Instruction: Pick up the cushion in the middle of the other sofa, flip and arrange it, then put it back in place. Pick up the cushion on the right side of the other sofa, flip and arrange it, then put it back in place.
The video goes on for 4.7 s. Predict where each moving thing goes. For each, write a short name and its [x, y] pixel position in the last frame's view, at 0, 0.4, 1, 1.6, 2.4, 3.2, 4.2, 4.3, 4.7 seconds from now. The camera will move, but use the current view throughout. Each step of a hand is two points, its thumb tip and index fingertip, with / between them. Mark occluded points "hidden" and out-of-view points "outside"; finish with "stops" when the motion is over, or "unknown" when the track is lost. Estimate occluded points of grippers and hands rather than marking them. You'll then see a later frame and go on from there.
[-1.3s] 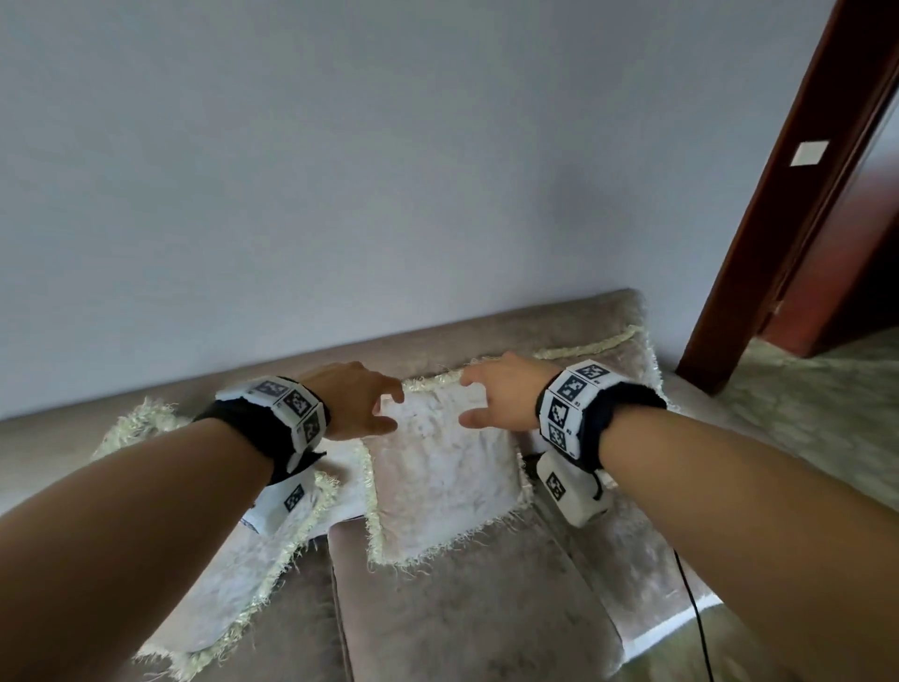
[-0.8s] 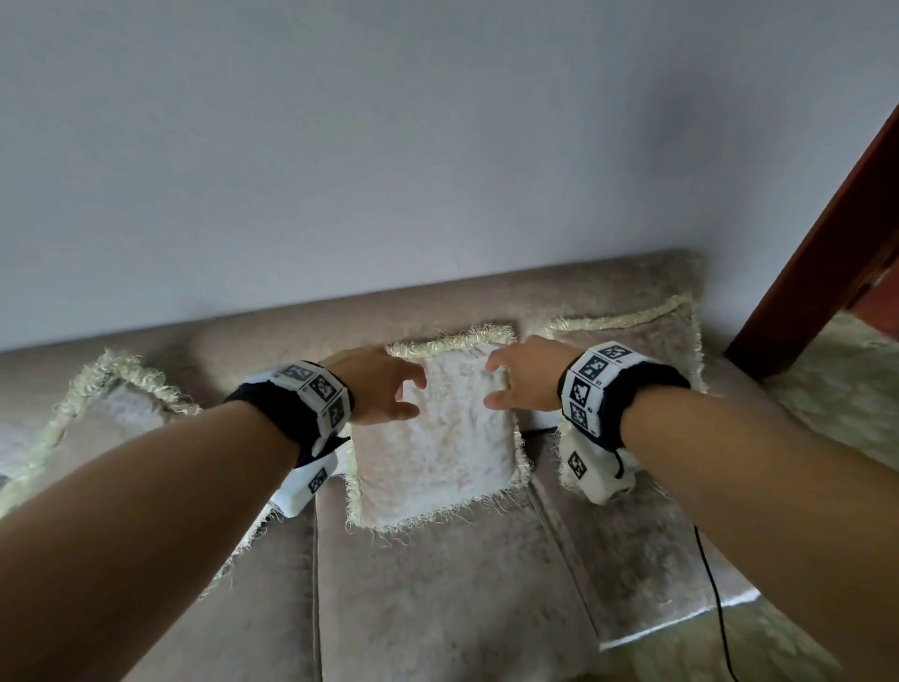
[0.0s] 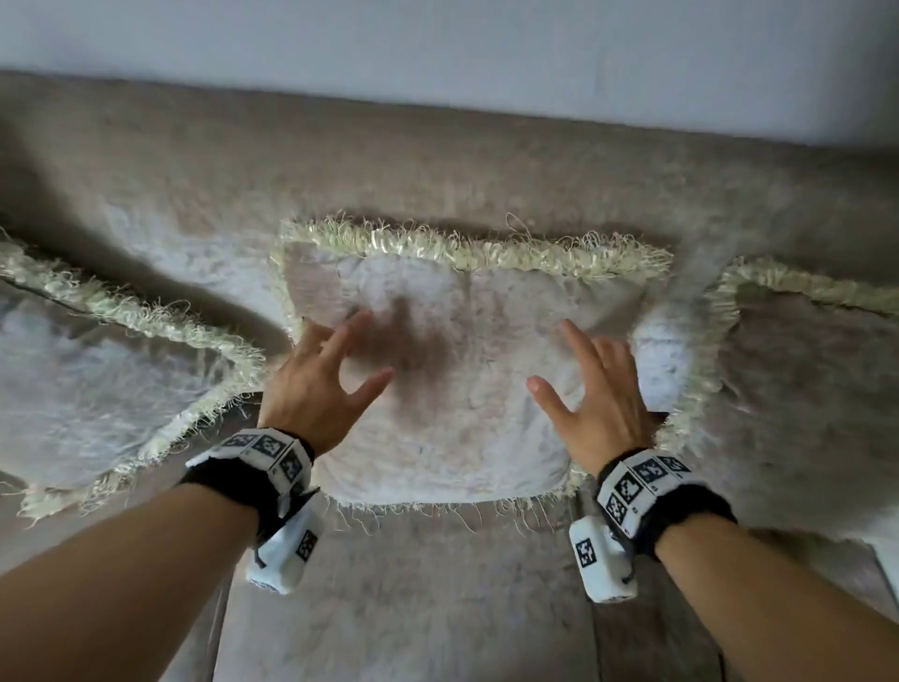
pale beige fringed cushion: [464, 373] [467, 352] [461, 328] [448, 333] [486, 382] stops
left hand: [397, 371]/[369, 316] [396, 388]/[338, 328] [389, 417]/[342, 427] [380, 399]/[332, 408] [815, 544]/[732, 420] unknown
right hand: [533, 378]/[563, 323] [527, 390]/[584, 344] [510, 325]/[532, 241] [504, 334]/[517, 268] outside unknown

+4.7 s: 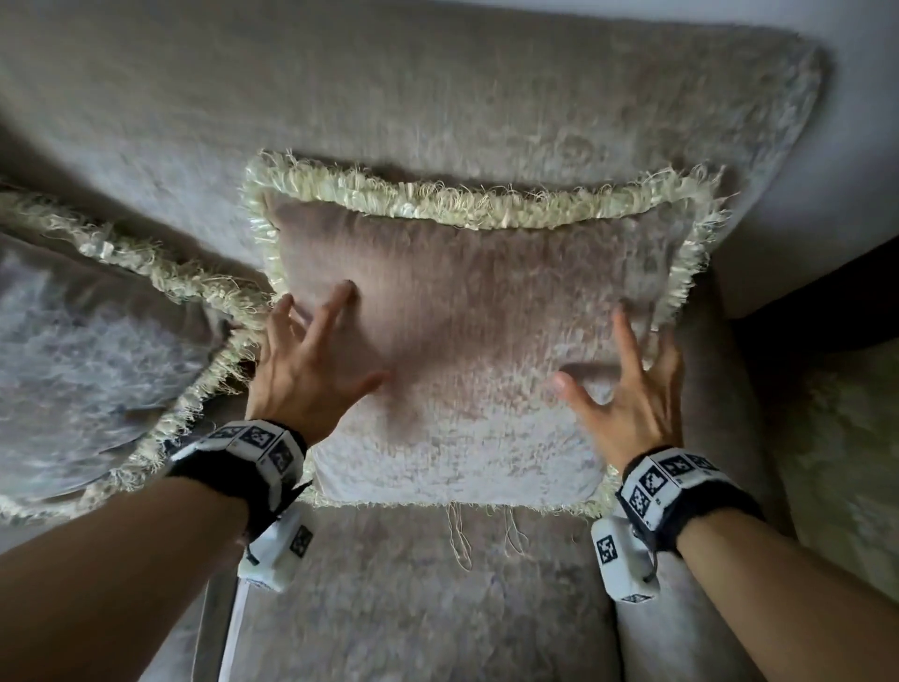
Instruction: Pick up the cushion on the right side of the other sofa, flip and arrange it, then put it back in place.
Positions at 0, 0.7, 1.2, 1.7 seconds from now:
pinkish beige fringed cushion: [471, 349] [471, 338] [457, 283] [461, 287]
left hand: [396, 383]/[349, 287] [405, 386]/[324, 304] [393, 407]/[299, 372] [404, 387]/[321, 364]
right hand: [556, 378]/[626, 301] [556, 374]/[617, 300] [485, 259]/[499, 146] [516, 281]/[541, 194]

